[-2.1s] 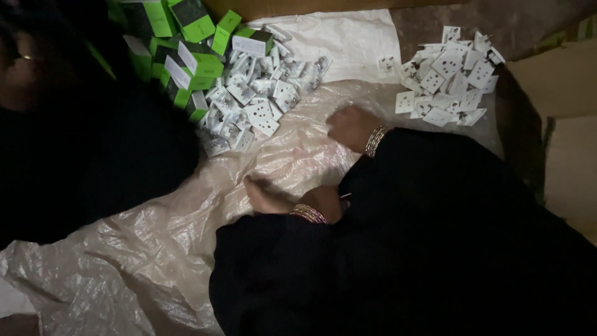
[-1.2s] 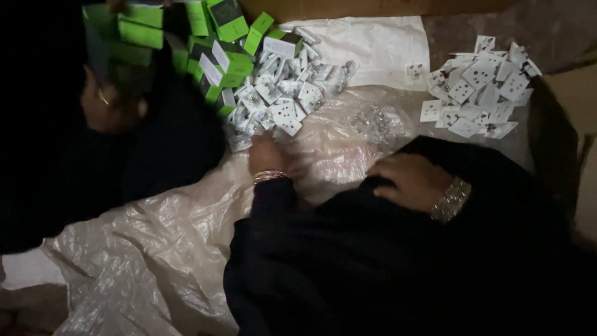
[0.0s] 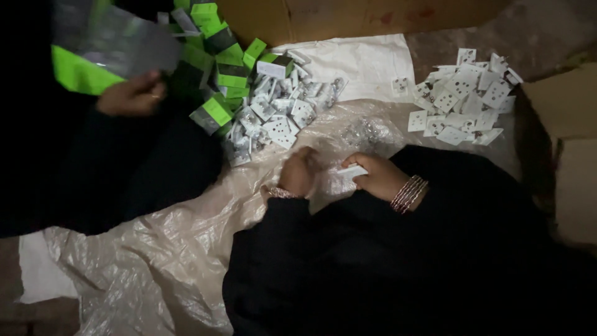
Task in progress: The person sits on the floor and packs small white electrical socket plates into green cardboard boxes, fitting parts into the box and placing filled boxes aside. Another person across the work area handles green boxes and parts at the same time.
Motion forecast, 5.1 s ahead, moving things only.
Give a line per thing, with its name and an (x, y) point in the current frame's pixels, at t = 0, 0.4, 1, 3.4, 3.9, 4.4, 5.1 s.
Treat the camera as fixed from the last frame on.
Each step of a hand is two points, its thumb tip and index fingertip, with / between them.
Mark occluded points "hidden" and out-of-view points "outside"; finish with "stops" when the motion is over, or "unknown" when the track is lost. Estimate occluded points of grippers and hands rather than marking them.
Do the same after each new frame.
white socket plate: (351, 173) (354, 181) (351, 166) hidden hidden (364, 240) (384, 235)
white socket plate: hidden hidden (313, 157) (343, 154) stops
bunch of wrapped white socket plates: (266, 119) (273, 115) (292, 170) (301, 176) stops
left hand: (318, 160)/(316, 152) (273, 121)/(274, 104) (317, 189)/(319, 178) (364, 230)/(369, 229) (339, 235)/(343, 223) (268, 296)/(256, 275) (351, 257)/(353, 249)

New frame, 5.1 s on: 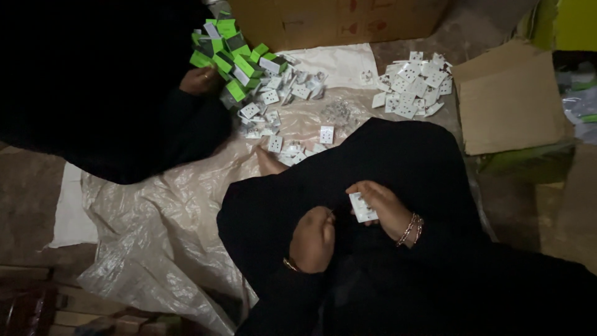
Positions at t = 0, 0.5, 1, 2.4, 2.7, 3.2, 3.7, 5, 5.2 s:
small screwdriver: hidden (346, 208) (346, 208) (357, 227) hidden hidden hidden hidden hidden
white socket plate: (363, 207) (365, 215) (364, 214) (363, 206) (362, 216) (359, 202) (349, 209) (357, 208) (349, 208)
left hand: (331, 218)/(334, 213) (373, 237)/(336, 221) (373, 233)/(334, 224) (370, 232)/(350, 241) (376, 234)/(345, 217) (370, 215)/(356, 220) (359, 216)/(339, 214) (359, 235)/(345, 225) (352, 224)/(356, 207)
right hand: (361, 187)/(349, 193) (356, 198)/(349, 201) (353, 199)/(347, 200) (360, 182)/(352, 193) (353, 191)/(351, 204) (357, 181)/(347, 190) (350, 199)/(332, 199) (357, 185)/(344, 202) (351, 190)/(339, 207)

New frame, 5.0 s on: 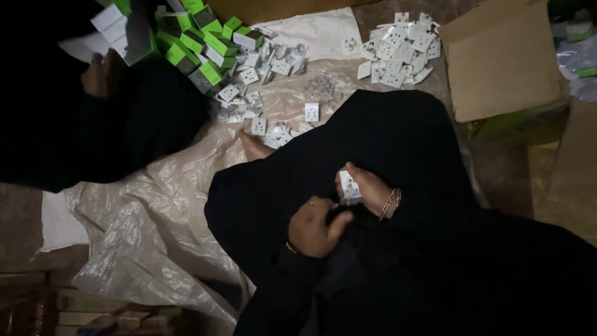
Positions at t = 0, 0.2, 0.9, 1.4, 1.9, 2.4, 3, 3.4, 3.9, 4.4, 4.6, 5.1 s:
small screwdriver: hidden hidden hidden (311, 121) hidden hidden hidden hidden hidden (329, 167) (295, 170) (301, 173)
white socket plate: (349, 185) (340, 186) (330, 155) (340, 118) (326, 143) (329, 145) (327, 146) (324, 149) (323, 153) (346, 99) (393, 61) hidden
clear plastic wrapper: (350, 199) (350, 200) (329, 169) (326, 121) (315, 144) (314, 153) (323, 154) (308, 156) (320, 161) (335, 162) (320, 158) (323, 162)
left hand: (351, 214)/(336, 204) (344, 203)/(347, 185) (321, 174)/(317, 169) (319, 114)/(317, 114) (307, 131)/(306, 134) (325, 149)/(315, 145) (321, 151)/(316, 152) (318, 146)/(312, 150) (324, 160)/(321, 160) (323, 169)/(320, 170) (310, 164)/(308, 161) (316, 172)/(313, 166)
right hand: (348, 162)/(336, 180) (341, 168)/(331, 186) (324, 158)/(315, 151) (337, 100)/(333, 103) (323, 129)/(322, 131) (318, 155)/(315, 150) (314, 148)/(311, 146) (314, 153)/(310, 141) (316, 156)/(311, 142) (340, 97)/(340, 86) (376, 61)/(382, 57) (359, 92)/(364, 90)

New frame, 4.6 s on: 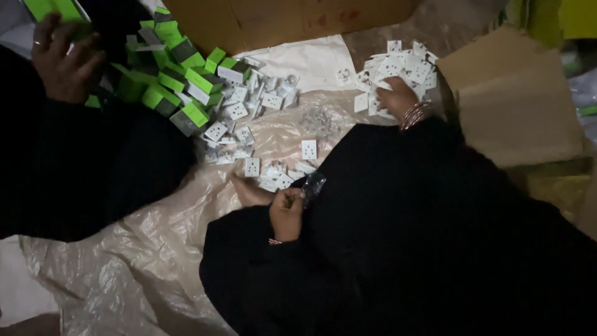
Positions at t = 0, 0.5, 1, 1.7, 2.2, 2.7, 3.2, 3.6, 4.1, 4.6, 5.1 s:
small screwdriver: (288, 200) (294, 202) hidden hidden (318, 186) (323, 187) (306, 177) hidden hidden hidden hidden
white socket plate: (309, 149) (309, 149) (309, 149) (309, 149) (309, 149) (309, 155) (310, 138) (327, 169) (330, 174) (334, 170) (323, 173)
left hand: (304, 193)/(301, 189) (310, 199)/(306, 194) (319, 194)/(319, 188) (316, 186)/(316, 185) (314, 183)/(324, 183) (320, 187)/(331, 186) (308, 178)/(313, 178) (317, 175)/(318, 168) (348, 186)/(320, 184) (347, 187)/(335, 193) (337, 182)/(338, 200)
right hand: (367, 85)/(371, 80) (350, 117)/(355, 114) (323, 195)/(322, 190) outside (366, 128)/(359, 120) (309, 164)/(307, 155) (309, 147)/(306, 133) (327, 157)/(322, 157) (327, 164)/(328, 166) (328, 153)/(322, 165) (323, 159)/(321, 166)

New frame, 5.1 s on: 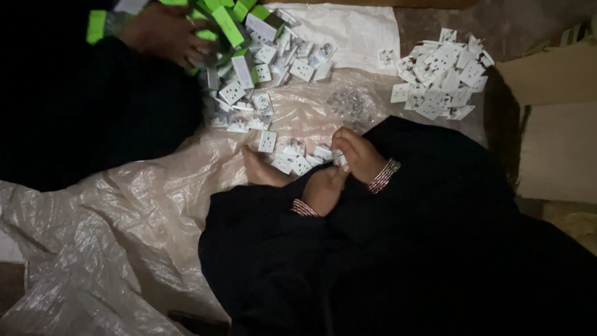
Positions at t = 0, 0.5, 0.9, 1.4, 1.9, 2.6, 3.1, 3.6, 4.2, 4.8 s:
small screwdriver: hidden hidden hidden hidden hidden hidden hidden (309, 165) (302, 159) (294, 152)
white socket plate: (340, 159) (350, 152) (345, 167) (331, 155) (337, 158) (338, 153) (340, 147) (338, 141) (340, 137) (327, 151)
clear plastic wrapper: hidden hidden hidden hidden hidden (346, 166) (348, 170) (333, 165) (328, 154) hidden
left hand: (346, 168)/(342, 186) (352, 173)/(328, 174) (357, 176)/(332, 161) (335, 159)/(330, 176) (347, 166)/(330, 171) (351, 174)/(343, 175) (338, 165)/(327, 162) (322, 155)/(319, 158) (341, 155)/(331, 138) (307, 145)/(307, 142)
right hand: (338, 141)/(334, 148) (338, 129)/(335, 146) (328, 147)/(333, 160) (326, 144)/(316, 151) (327, 143)/(323, 159) (331, 132)/(327, 154) (331, 127)/(329, 148) (320, 132)/(318, 127) (328, 130)/(326, 130) (321, 155)/(319, 141)

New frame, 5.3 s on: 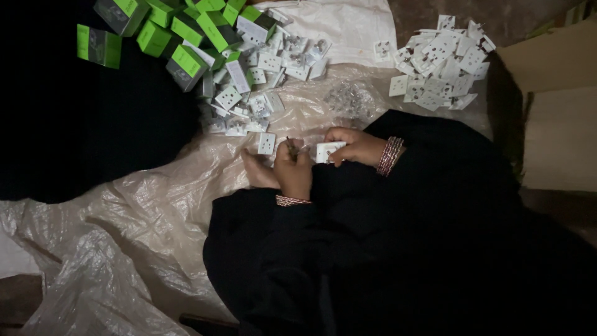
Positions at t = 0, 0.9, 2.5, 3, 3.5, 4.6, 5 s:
small screwdriver: (292, 150) (302, 155) (297, 159) (284, 153) (270, 149) hidden hidden
white socket plate: hidden hidden hidden hidden (286, 148) (322, 135) (336, 145)
clear plastic wrapper: hidden (312, 144) (352, 117) hidden hidden hidden hidden
left hand: (306, 144)/(301, 136) (318, 145)/(315, 145) (310, 155)/(310, 147) (299, 150)/(298, 144) (286, 143)/(279, 140) (325, 128)/(324, 127) (314, 156)/(309, 153)
right hand: (325, 157)/(318, 146) (331, 154)/(322, 136) (364, 124)/(350, 119) unknown

